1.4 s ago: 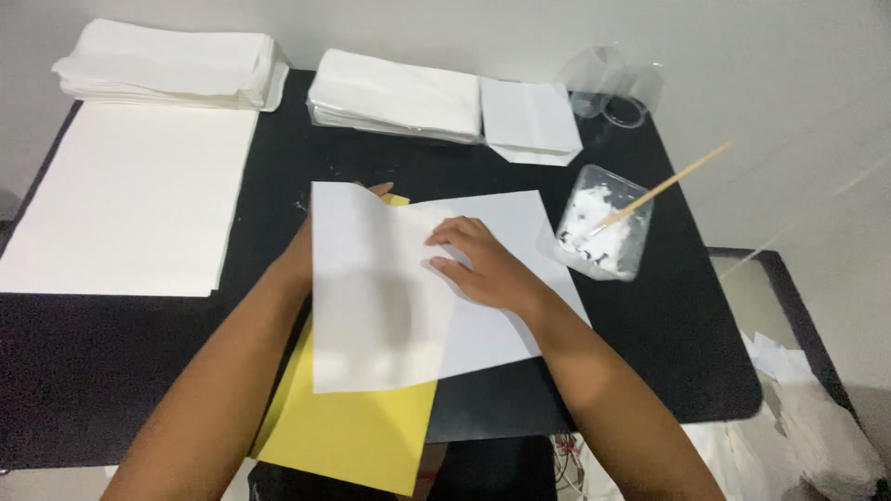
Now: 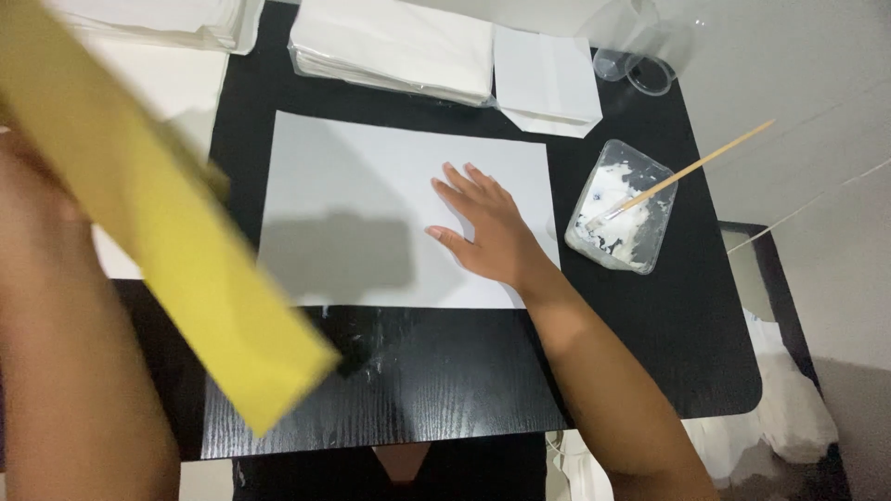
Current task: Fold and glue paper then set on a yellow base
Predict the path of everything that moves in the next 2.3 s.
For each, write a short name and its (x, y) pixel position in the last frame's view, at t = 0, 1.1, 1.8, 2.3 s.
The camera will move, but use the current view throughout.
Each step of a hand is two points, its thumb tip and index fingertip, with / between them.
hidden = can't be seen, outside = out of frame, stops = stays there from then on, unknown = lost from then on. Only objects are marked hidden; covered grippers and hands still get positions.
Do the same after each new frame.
yellow cardboard template: (160, 209) (408, 287) stops
left hand: (46, 59)/(33, 88) (386, 145)/(381, 144) (388, 162)/(388, 162) (388, 164)/(388, 164)
right hand: (430, 227)/(435, 182) (486, 195)/(478, 165) (480, 190)/(480, 165) (472, 195)/(479, 164)

